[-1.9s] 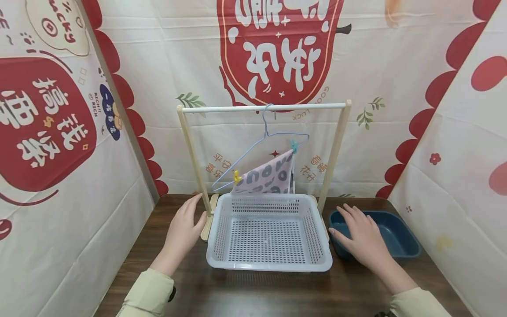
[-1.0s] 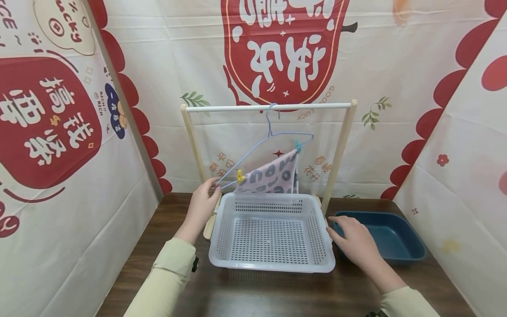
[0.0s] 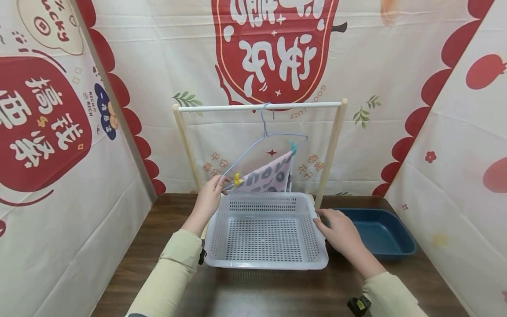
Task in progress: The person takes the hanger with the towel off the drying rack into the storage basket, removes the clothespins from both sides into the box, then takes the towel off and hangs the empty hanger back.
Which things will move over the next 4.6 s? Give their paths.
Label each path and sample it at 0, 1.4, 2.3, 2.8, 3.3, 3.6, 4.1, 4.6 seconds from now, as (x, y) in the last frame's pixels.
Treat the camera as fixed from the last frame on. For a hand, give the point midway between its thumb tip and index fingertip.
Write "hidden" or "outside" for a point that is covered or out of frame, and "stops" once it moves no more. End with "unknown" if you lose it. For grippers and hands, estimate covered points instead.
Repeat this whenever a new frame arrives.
light blue wire hanger: (265, 137) (260, 121) (265, 127) (268, 145) (272, 158) (276, 165) (283, 172) (281, 171)
pink and gray patterned towel: (269, 177) (268, 174) (273, 196) (272, 209) (270, 222) (272, 226) (272, 232) (271, 232)
teal clothespin: (294, 148) (299, 136) (311, 148) (314, 166) (316, 179) (318, 187) (323, 198) (323, 200)
yellow clothespin: (238, 180) (234, 170) (228, 181) (228, 196) (229, 208) (231, 212) (235, 217) (234, 217)
left hand: (236, 179) (227, 168) (220, 178) (220, 194) (220, 204) (222, 209) (227, 211) (227, 210)
right hand: (324, 215) (323, 202) (325, 197) (328, 196) (331, 192) (332, 190) (333, 193) (333, 198)

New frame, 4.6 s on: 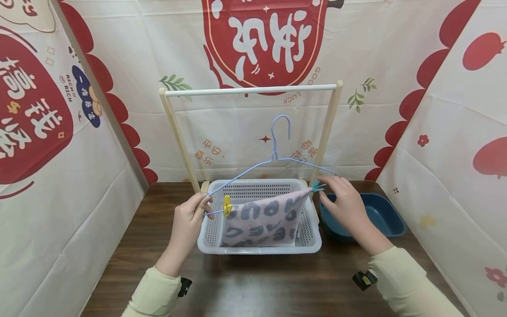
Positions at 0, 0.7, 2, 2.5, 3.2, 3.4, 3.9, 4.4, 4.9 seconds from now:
light blue wire hanger: (275, 159) (270, 160) (264, 159) (263, 157) (262, 159) (263, 159) (263, 159) (263, 159) (265, 156)
teal clothespin: (317, 187) (315, 191) (327, 197) (336, 196) (342, 201) (345, 204) (346, 208) (338, 216) (338, 216)
right hand: (327, 185) (325, 194) (339, 198) (347, 192) (348, 199) (348, 200) (350, 208) (351, 208) (339, 204)

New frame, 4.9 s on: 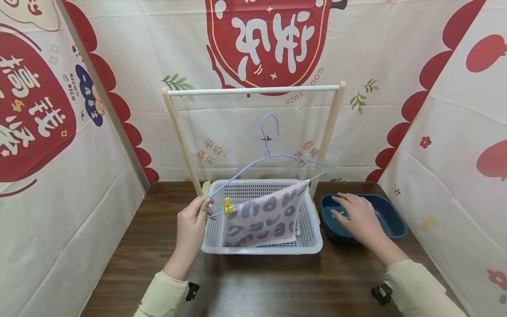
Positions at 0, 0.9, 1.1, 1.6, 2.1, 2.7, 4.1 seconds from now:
light blue wire hanger: (268, 156) (275, 156) (278, 157) (282, 157) (288, 161) (293, 163) (292, 168)
pink and gray patterned towel: (265, 217) (267, 218) (268, 219) (264, 220) (254, 226) (252, 231) (252, 232)
yellow clothespin: (228, 207) (232, 206) (236, 206) (238, 206) (242, 209) (245, 210) (248, 218)
left hand: (220, 202) (225, 200) (228, 200) (231, 201) (237, 202) (241, 204) (240, 207)
right hand: (340, 205) (313, 209) (306, 209) (287, 209) (265, 211) (254, 208) (255, 221)

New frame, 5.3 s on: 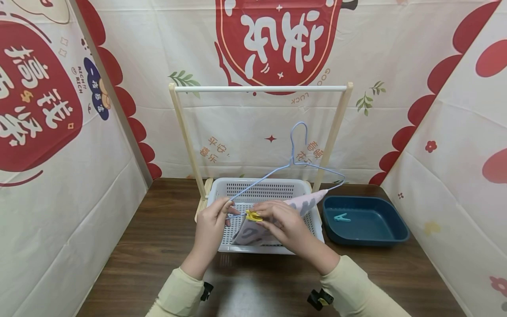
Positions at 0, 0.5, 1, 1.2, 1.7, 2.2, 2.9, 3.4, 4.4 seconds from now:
light blue wire hanger: (292, 164) (291, 164) (284, 161) (279, 160) (272, 157) (266, 154) stops
pink and gray patterned towel: (255, 231) (258, 231) (264, 225) (266, 222) (268, 217) (267, 215) stops
yellow clothespin: (253, 217) (256, 215) (265, 216) (270, 214) (285, 210) (305, 203) (323, 212) (338, 216) (352, 235)
left hand: (242, 204) (242, 204) (235, 203) (232, 202) (225, 200) (221, 199) stops
right hand: (264, 219) (269, 221) (276, 219) (282, 217) (296, 212) (312, 204) (328, 208) (339, 215) (360, 216)

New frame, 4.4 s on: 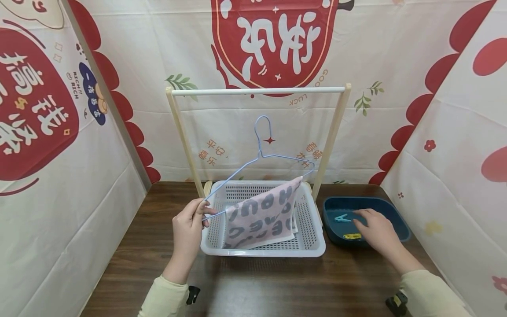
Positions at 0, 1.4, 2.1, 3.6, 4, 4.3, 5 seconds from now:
light blue wire hanger: (261, 158) (272, 157) (282, 163) (277, 169) (274, 170) (271, 171) (268, 176)
pink and gray patterned towel: (263, 217) (270, 220) (271, 226) (273, 223) (276, 218) (276, 218) (282, 215)
left hand: (217, 203) (217, 206) (226, 210) (226, 212) stops
right hand: (360, 217) (320, 206) (306, 205) (309, 198) (313, 193) stops

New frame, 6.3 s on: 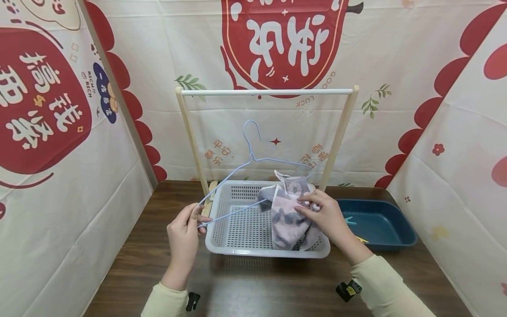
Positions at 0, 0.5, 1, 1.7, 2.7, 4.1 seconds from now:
light blue wire hanger: (253, 161) (249, 157) (232, 149) (232, 145) (248, 112) (267, 126)
pink and gray patterned towel: (291, 213) (289, 211) (279, 202) (272, 224) stops
left hand: (210, 207) (207, 203) (196, 201) (198, 197) (210, 161) (213, 168)
right hand: (305, 205) (303, 210) (303, 212) (309, 208) (311, 211) (315, 212)

